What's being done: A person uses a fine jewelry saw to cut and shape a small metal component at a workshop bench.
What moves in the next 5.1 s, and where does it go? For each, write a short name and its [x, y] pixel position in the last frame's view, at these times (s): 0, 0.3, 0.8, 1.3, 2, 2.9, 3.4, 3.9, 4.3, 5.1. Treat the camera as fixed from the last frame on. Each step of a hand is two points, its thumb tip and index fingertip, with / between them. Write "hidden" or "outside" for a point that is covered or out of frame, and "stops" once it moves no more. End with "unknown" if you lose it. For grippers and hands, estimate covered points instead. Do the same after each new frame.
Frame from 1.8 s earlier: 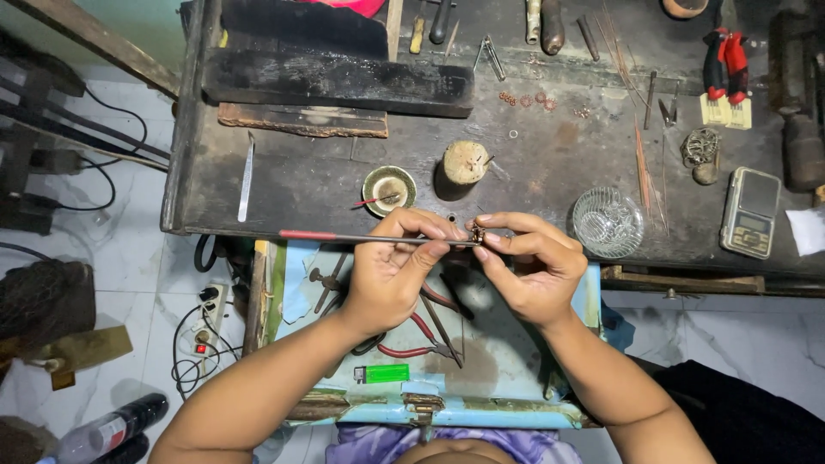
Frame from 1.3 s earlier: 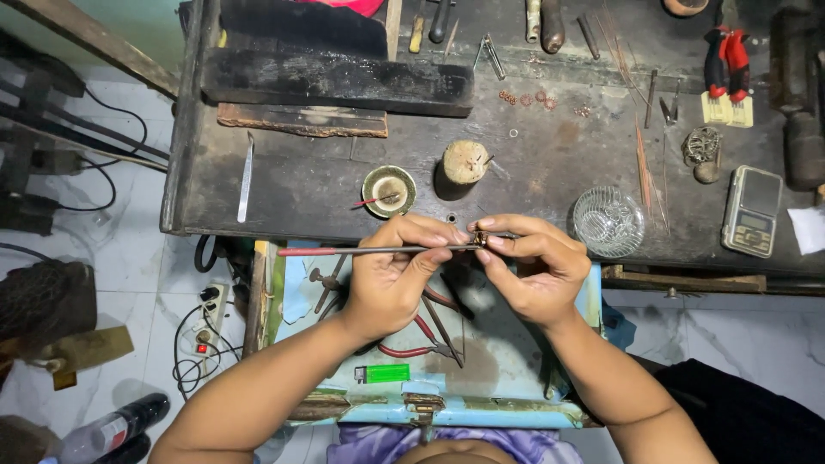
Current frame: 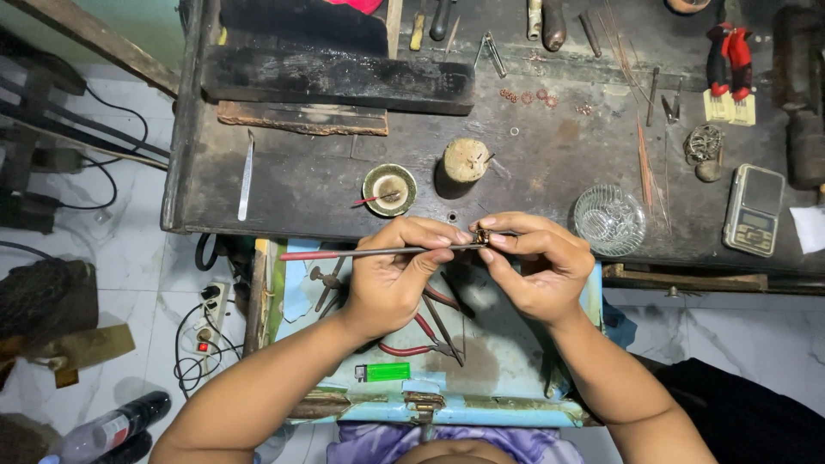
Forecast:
red-handled needle file: [380, 251] [380, 255] [381, 256] [382, 260] [383, 257] hidden hidden hidden [548, 374] [406, 213]
small ornate copper component: [481, 236] [481, 237] [480, 237] [481, 237] [481, 235] [504, 202] [501, 193] [517, 186] [534, 199] [529, 213]
right hand: [481, 247]/[492, 245] [480, 247]/[492, 245] [479, 246]/[493, 246] [480, 245]/[491, 245] [480, 244]/[491, 244] [498, 213]/[519, 200] [497, 207]/[520, 193] [516, 197]/[543, 183] [527, 213]/[572, 202] [521, 221]/[554, 215]

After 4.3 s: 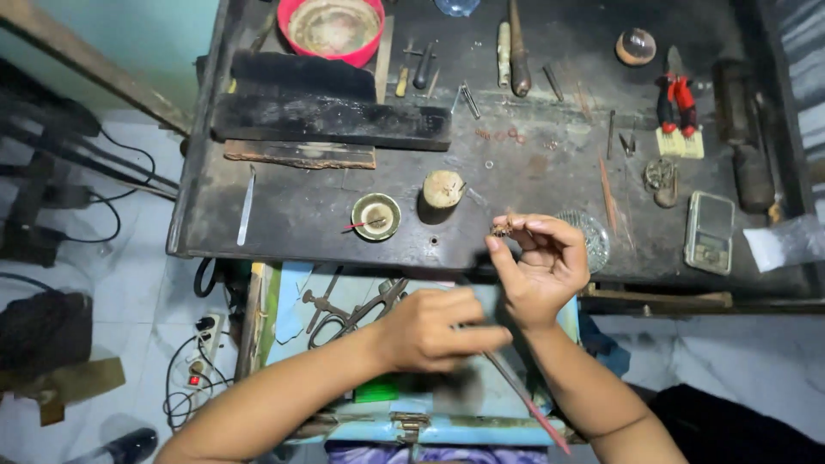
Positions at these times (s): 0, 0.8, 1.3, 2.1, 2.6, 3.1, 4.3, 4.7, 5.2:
red-handled needle file: [513, 380] [390, 240] [367, 237] [365, 242] [367, 244] [371, 247] [368, 264] [369, 271] [369, 273]
small ornate copper component: [500, 228] [497, 240] [491, 240] [461, 252] [455, 252] [457, 251] [461, 262] stops
left hand: [480, 350]/[507, 340] [419, 255]/[441, 258] [409, 243]/[417, 240] [407, 249]/[415, 246] [411, 252]/[420, 249] [417, 256]/[425, 251] [422, 267]/[427, 265] [428, 273]/[431, 273] [427, 273]/[431, 276]
right hand: [495, 240]/[531, 231] [490, 248]/[518, 243] [484, 252]/[506, 240] [455, 265]/[471, 250] [452, 264]/[466, 253] [452, 264]/[466, 250] [457, 273]/[470, 264] stops

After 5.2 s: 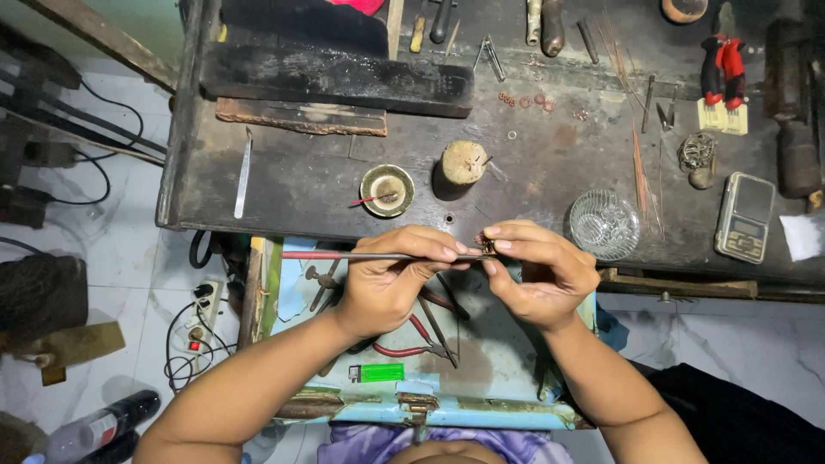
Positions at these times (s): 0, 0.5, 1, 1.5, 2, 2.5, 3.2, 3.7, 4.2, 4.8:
red-handled needle file: [384, 255] [384, 256] [369, 247] [397, 266] [437, 265] [456, 263] [462, 275] stops
small ornate copper component: [487, 246] [488, 245] [497, 237] [482, 243] [494, 231] [493, 224] [484, 242] stops
left hand: [452, 256]/[456, 260] [452, 255]/[457, 260] [423, 237]/[437, 234] [453, 254]/[459, 242] [456, 258]/[466, 227] [460, 272]/[476, 227] [462, 280]/[472, 236] stops
right hand: [484, 257]/[497, 248] [484, 256]/[498, 248] [485, 245]/[522, 240] [471, 252]/[514, 248] [478, 238]/[510, 236] [497, 237]/[526, 226] [481, 253]/[498, 251] stops

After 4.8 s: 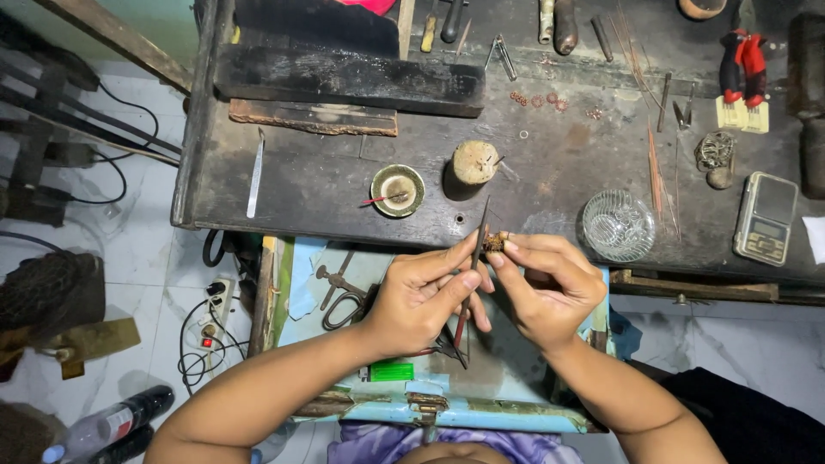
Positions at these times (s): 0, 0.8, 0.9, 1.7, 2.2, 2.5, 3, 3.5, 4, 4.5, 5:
red-handled needle file: [472, 273] [462, 255] [464, 255] [494, 335] [460, 348] [460, 351] [458, 353] [460, 353] [441, 349] stops
small ornate copper component: [494, 241] [502, 227] [502, 226] [522, 223] [556, 187] [524, 194] [489, 228] [489, 228] [489, 229] [473, 210] [473, 210]
left hand: [476, 278]/[485, 233] [459, 257]/[466, 221] [459, 259]/[467, 224] [464, 342]/[481, 331] [442, 337]/[458, 337] [443, 337]/[459, 339] [448, 335]/[458, 342] [450, 335]/[456, 342] [449, 334]/[455, 336] [447, 338]/[454, 323] [470, 266]/[466, 263]
right hand: [493, 252]/[507, 253] [507, 236]/[555, 219] [506, 237]/[549, 217] [509, 234]/[552, 222] [544, 194]/[579, 178] [516, 206]/[536, 189] [485, 240]/[506, 198] [508, 222]/[521, 196] [496, 246]/[488, 207] [489, 248]/[502, 194] [494, 255]/[495, 245]

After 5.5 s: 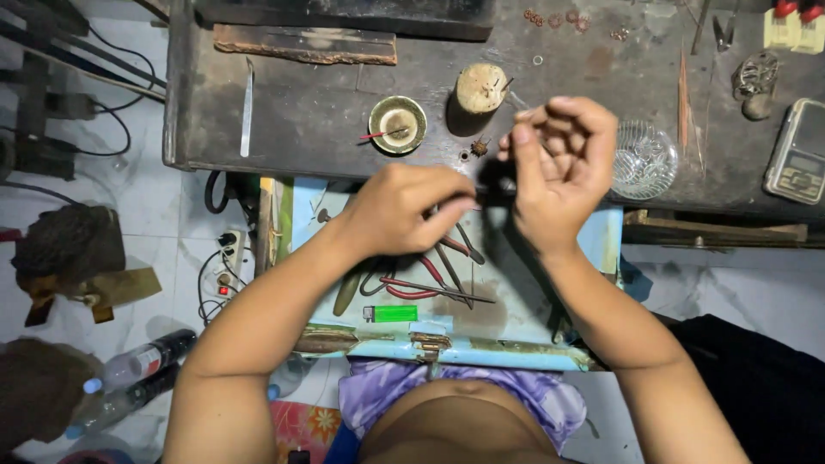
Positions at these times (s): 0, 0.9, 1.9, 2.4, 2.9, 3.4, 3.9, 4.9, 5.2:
small pliers with worn reddish handles: [455, 245] [455, 245] [455, 245] [485, 222] [518, 173] [555, 160] [525, 179] stops
tiny metal ring piece: [522, 122] [539, 127] [529, 133] [550, 119] [536, 163] [520, 160] [498, 168] [497, 171] [489, 176]
left hand: [465, 199]/[478, 189] [424, 224]/[425, 213] [442, 231]/[457, 238] [472, 239]/[508, 202] [498, 182]/[512, 179] [488, 178]/[509, 155] [479, 189]/[485, 169] stops
right hand: [527, 123]/[558, 106] [540, 126]/[544, 120] [540, 124]/[537, 117] [556, 127]/[564, 109] [548, 163]/[588, 142] [519, 173]/[551, 154] [521, 173]/[517, 151] [516, 176]/[515, 152] [513, 179]/[513, 170]

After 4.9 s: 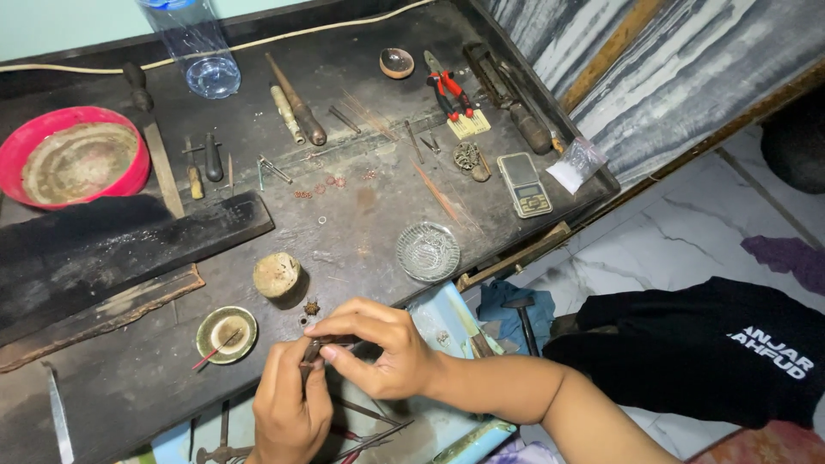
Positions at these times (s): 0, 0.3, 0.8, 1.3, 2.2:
right hand: [324, 346]/[312, 330] [321, 353]/[318, 344] [327, 358]/[324, 354] stops

